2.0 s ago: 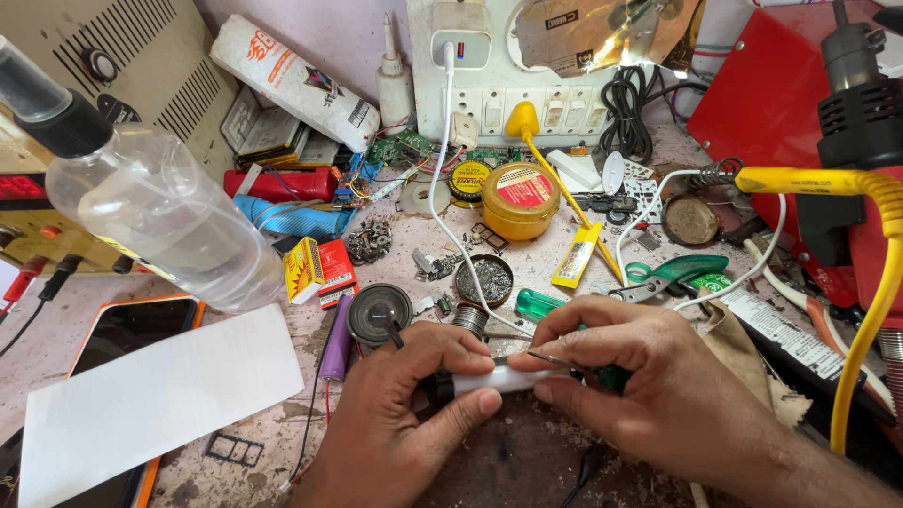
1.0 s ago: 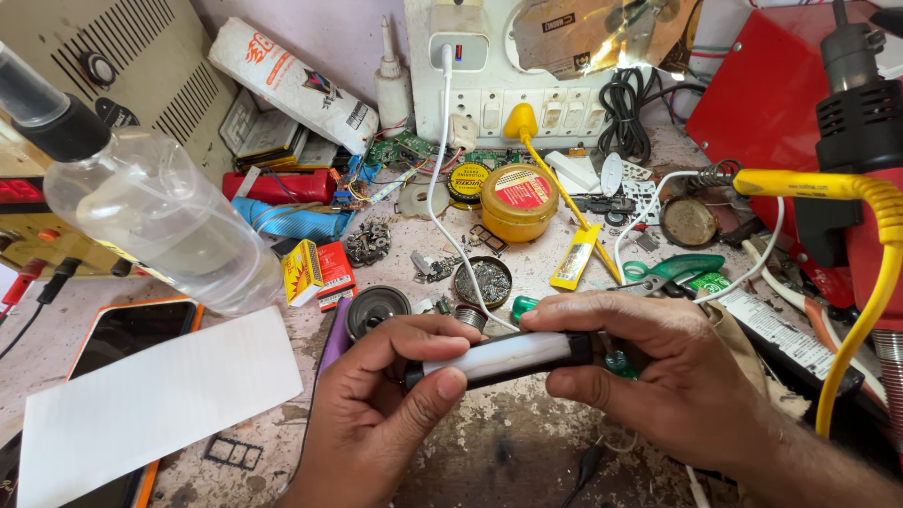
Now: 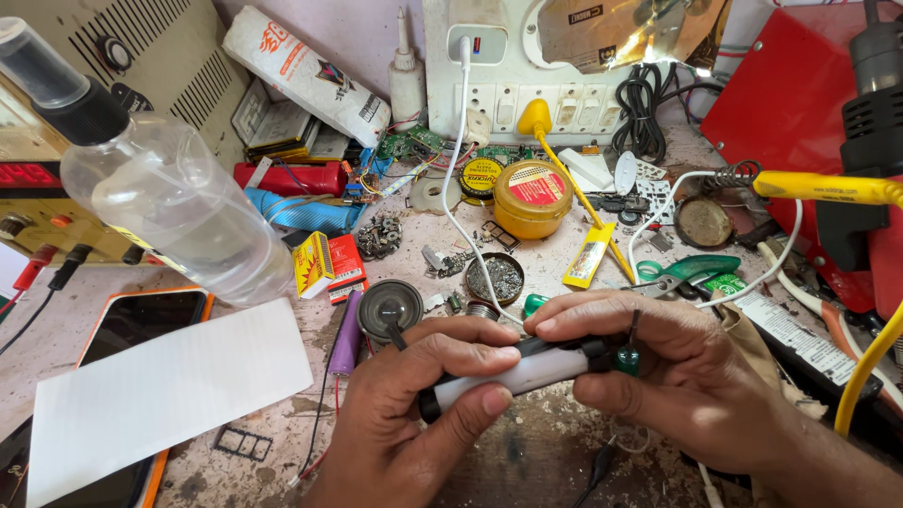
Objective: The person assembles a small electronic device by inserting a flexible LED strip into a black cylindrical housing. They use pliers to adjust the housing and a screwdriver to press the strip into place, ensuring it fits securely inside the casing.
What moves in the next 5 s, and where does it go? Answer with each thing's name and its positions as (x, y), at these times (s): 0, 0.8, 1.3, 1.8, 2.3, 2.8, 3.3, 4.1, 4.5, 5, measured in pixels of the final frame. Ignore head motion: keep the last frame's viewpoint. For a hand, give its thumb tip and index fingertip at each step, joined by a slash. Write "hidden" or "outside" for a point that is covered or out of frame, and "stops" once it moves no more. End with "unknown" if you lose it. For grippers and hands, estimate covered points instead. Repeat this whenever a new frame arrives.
black cylindrical lamp housing: (514, 370) (508, 380) (506, 379) (503, 380) (512, 354) (523, 355) (523, 351) (543, 393) (550, 386) (571, 392)
white plastic strip: (515, 380) (508, 377) (503, 376) (502, 381) (515, 351) (526, 357) (532, 351) (543, 384) (551, 383) (625, 480)
green-handled flat screwdriver: (626, 356) (612, 355) (602, 345) (599, 350) (612, 323) (633, 353) (637, 358) (640, 372) (663, 419) (694, 368)
left hand: (504, 401)/(502, 370) (520, 431)/(509, 346) (510, 407)/(489, 359) (510, 397)/(485, 358) (472, 373)/(473, 340) (482, 376)/(469, 331) (476, 371)/(480, 321) (524, 400)/(524, 355) (548, 408)/(548, 355) (531, 398)/(533, 358)
right hand: (584, 394)/(553, 339) (600, 346)/(573, 340) (592, 368)/(578, 338) (574, 372)/(573, 348) (596, 342)/(577, 318) (589, 366)/(578, 332) (589, 365)/(581, 334) (613, 405)/(539, 350) (631, 430)/(569, 355) (621, 385)/(598, 360)

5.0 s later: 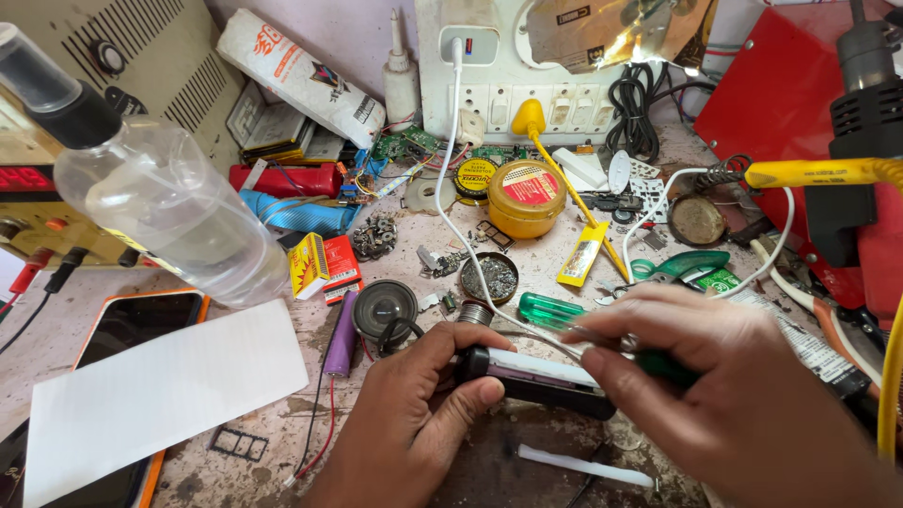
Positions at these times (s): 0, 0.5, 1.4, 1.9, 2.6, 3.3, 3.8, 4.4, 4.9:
black cylindrical lamp housing: (536, 384) (506, 382) (497, 390) (493, 391) (507, 390) (493, 379) (547, 391) stops
white plastic strip: (586, 467) (521, 436) (498, 382) (495, 384) (506, 385) (493, 373) (556, 390) stops
green-handled flat screwdriver: (652, 358) (613, 431) (602, 384) (600, 378) (613, 378) (586, 393) (677, 318) (684, 353) (673, 362)
left hand: (497, 390)/(502, 352) (476, 394)/(483, 356) (477, 401)/(481, 363) (468, 403)/(475, 366) (485, 404)/(493, 363) (476, 385)/(485, 357) (509, 390)/(504, 366) (519, 409)/(517, 368) (514, 409)/(509, 369)
right hand: (584, 376)/(563, 352) (552, 457)/(551, 428) (541, 404)/(531, 375) (542, 399)/(538, 379) (545, 404)/(531, 387) (542, 402)/(524, 371) (604, 328)/(592, 315) (611, 408)/(609, 381) (611, 425)/(575, 378)

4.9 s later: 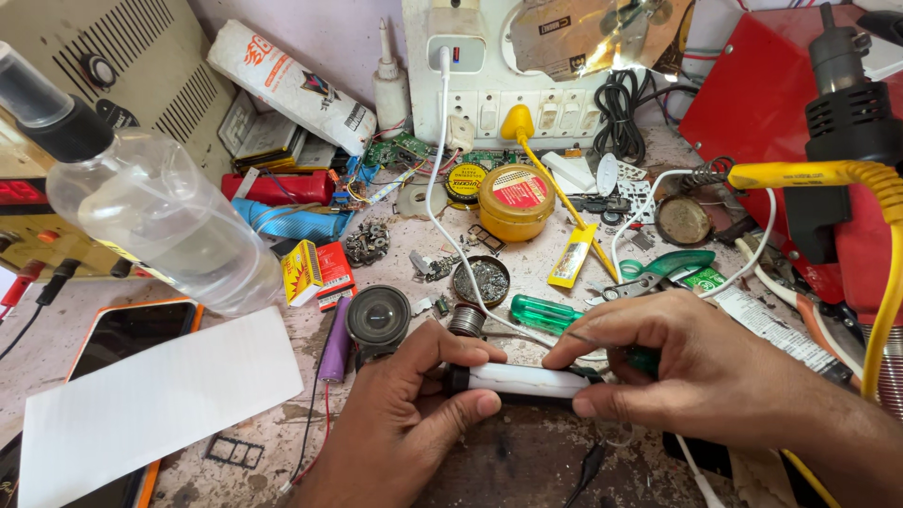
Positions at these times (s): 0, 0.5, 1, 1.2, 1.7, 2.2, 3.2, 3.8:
black cylindrical lamp housing: (523, 388) (514, 385) (464, 383) (457, 386) (499, 375) (559, 391) (485, 413) (509, 412)
white plastic strip: (525, 387) (519, 396) (483, 394) (481, 402) (527, 394) (560, 414) (497, 418) (528, 408)
green-handled flat screwdriver: (636, 356) (613, 367) (562, 408) (564, 412) (601, 406) (645, 352) (597, 359) (614, 406)
left hand: (492, 403)/(488, 366) (479, 411)/(473, 366) (481, 415)/(469, 363) (475, 424)/(460, 369) (485, 410)/(488, 344) (510, 409)/(508, 340) (465, 383)/(480, 319) (494, 387)/(485, 325)
right hand: (581, 415)/(549, 373) (536, 442)/(510, 368) (510, 417)/(484, 378) (503, 425)/(483, 386) (518, 430)/(510, 376) (578, 370)/(557, 358) (549, 379)/(522, 336) (576, 394)/(527, 348)

